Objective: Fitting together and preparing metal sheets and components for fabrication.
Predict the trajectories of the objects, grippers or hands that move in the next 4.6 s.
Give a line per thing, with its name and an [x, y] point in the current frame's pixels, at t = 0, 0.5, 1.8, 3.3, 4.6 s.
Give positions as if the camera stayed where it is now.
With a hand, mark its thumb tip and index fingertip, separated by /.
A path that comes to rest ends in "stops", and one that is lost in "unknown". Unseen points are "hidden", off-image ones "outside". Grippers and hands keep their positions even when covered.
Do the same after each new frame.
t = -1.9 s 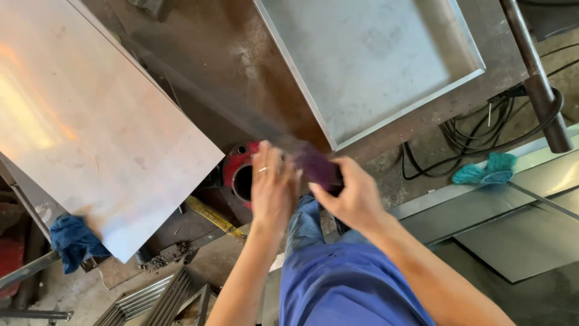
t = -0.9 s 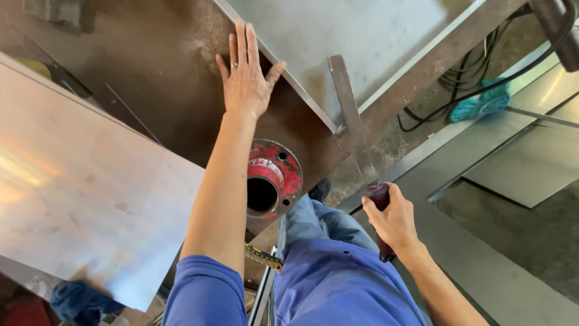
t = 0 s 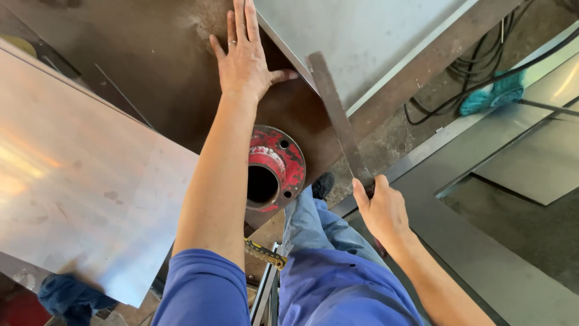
flat steel bar with purple handle: [350, 152] [350, 152] [310, 101] [313, 8] outside
left hand: [292, 76]/outside [288, 77]/outside [270, 61]/outside [297, 51]/[278, 56] outside
right hand: [359, 183]/[375, 188] [354, 178]/[371, 183] [318, 126]/[338, 132] [325, 20]/[347, 20] [528, 21]/[539, 21]

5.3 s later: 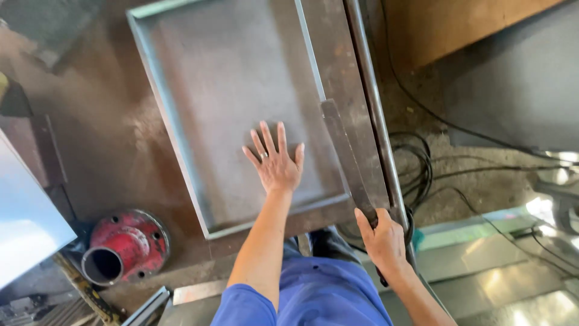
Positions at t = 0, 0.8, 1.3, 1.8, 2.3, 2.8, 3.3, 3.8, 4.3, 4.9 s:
flat steel bar with purple handle: [356, 186] [345, 170] [335, 132] [334, 80] [330, 55] [306, 59] [225, 53] [313, 138] [363, 241] [359, 236]
left hand: [303, 149]/[280, 126] [301, 141]/[277, 115] [294, 109]/[267, 82] [294, 109]/[266, 83] [292, 107]/[264, 82] [290, 109]/[262, 84] [285, 122]/[263, 87] [285, 116]/[262, 85] [266, 190]/[244, 167] [259, 195]/[242, 176]
right hand: [358, 216]/[370, 223] [342, 179]/[359, 188] [336, 147]/[352, 156] [328, 99]/[346, 111] [321, 77]/[337, 95] [306, 77]/[327, 89] [237, 78]/[260, 85] [313, 170]/[332, 174] [364, 264]/[378, 273] [358, 257]/[377, 264]

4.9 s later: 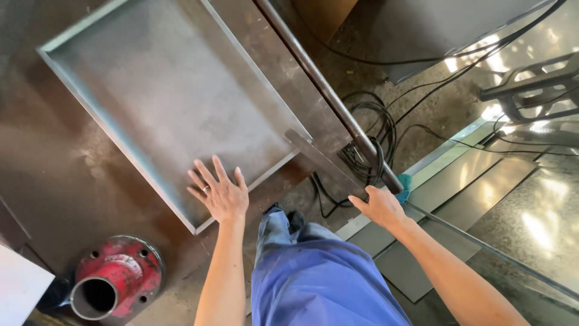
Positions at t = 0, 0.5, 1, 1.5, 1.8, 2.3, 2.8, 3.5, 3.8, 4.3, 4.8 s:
flat steel bar with purple handle: [346, 181] [341, 178] [347, 164] [355, 160] [343, 181] [345, 179] [334, 148] [326, 150] [317, 156] [302, 165] [274, 171]
left hand: [239, 170]/[217, 159] [229, 181]/[224, 196] [263, 186]/[228, 176] [281, 189]/[253, 173] [282, 202]/[255, 184] [262, 207]/[222, 198] [257, 207]/[216, 204] [266, 187]/[211, 213] [267, 187]/[211, 214] [265, 189]/[210, 213] [230, 207]/[176, 228]
right hand: [351, 199]/[371, 200] [360, 201]/[373, 193] [377, 180]/[381, 167] [376, 181]/[384, 171] [363, 199]/[373, 192] [369, 199]/[376, 193] [359, 172]/[375, 161] [352, 165]/[367, 154] [345, 168]/[361, 154] [330, 176]/[345, 161] [306, 184]/[324, 168]

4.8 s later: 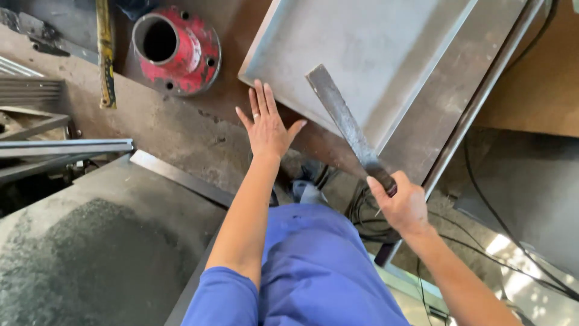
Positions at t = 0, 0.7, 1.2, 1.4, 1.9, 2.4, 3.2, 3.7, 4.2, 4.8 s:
flat steel bar with purple handle: [361, 147] [347, 151] [332, 148] [326, 130] [311, 133] [364, 168] [384, 187] [355, 161] [343, 158] [295, 157]
left hand: [304, 126]/[262, 86] [296, 126]/[255, 89] [277, 109]/[231, 79] [277, 108]/[232, 80] [274, 111]/[232, 81] [280, 110]/[240, 82] [303, 125]/[285, 92] [291, 120]/[269, 87] [254, 73]/[231, 54] [269, 58]/[297, 40]
right hand: [369, 183]/[389, 190] [358, 176]/[379, 183] [341, 164]/[364, 172] [333, 156]/[356, 163] [322, 151]/[346, 157] [370, 191]/[390, 202] [389, 214]/[404, 228] [361, 188]/[381, 198] [350, 187]/[368, 199] [276, 177]/[283, 193]

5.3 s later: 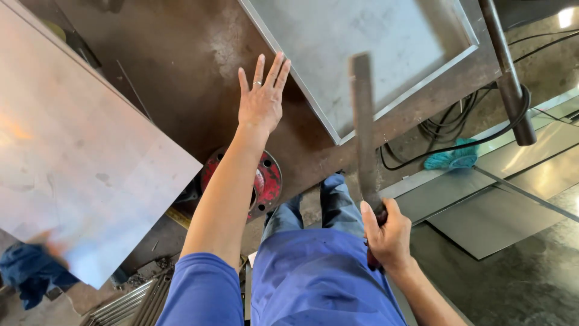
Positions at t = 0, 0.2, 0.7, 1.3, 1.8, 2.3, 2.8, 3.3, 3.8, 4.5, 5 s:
flat steel bar with purple handle: [367, 168] [341, 170] [334, 161] [252, 112] [237, 111] stops
rectangular steel tray: [357, 36] [357, 36] [357, 36] [357, 36] outside outside outside outside outside outside outside
left hand: [266, 95]/[287, 58] [266, 94]/[285, 59] [263, 94]/[276, 58] [280, 153]/[261, 138] [377, 127]/[358, 121] outside outside [447, 30]/[417, 28] [344, 67]/[316, 69] [354, 52]/[332, 56] [400, 34]/[389, 28]
right hand: [360, 205]/[368, 209] [344, 194]/[356, 202] [332, 183]/[347, 190] [261, 133]/[278, 135] [395, 116]/[395, 98] [513, 11]/outside outside outside outside outside outside

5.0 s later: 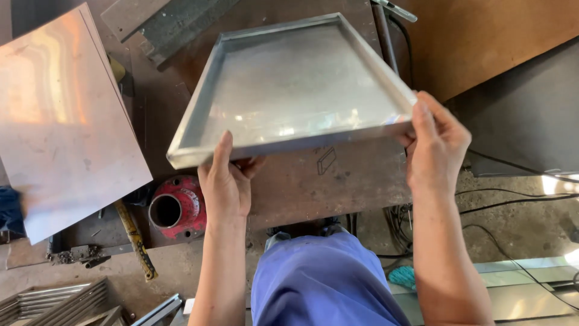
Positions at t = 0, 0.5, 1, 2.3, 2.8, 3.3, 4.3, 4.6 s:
rectangular steel tray: [289, 86] [283, 93] [281, 92] [292, 111] [292, 111] [284, 102] [265, 83] [265, 83]
small dark marking tool: hidden hidden hidden hidden [212, 229] [197, 212] [156, 166] [187, 163]
left hand: [226, 139]/[234, 134] [219, 146]/[223, 137] [180, 192]/[219, 179] [240, 220]/[248, 215] [218, 221]/[222, 224] [242, 197]/[236, 191] [161, 154]/[158, 154] [195, 151]/[193, 149]
right hand: [419, 107]/[416, 95] [398, 127]/[395, 113] [375, 146]/[375, 132] [368, 156]/[371, 150] [267, 203]/[273, 192] [269, 202]/[280, 196] outside outside

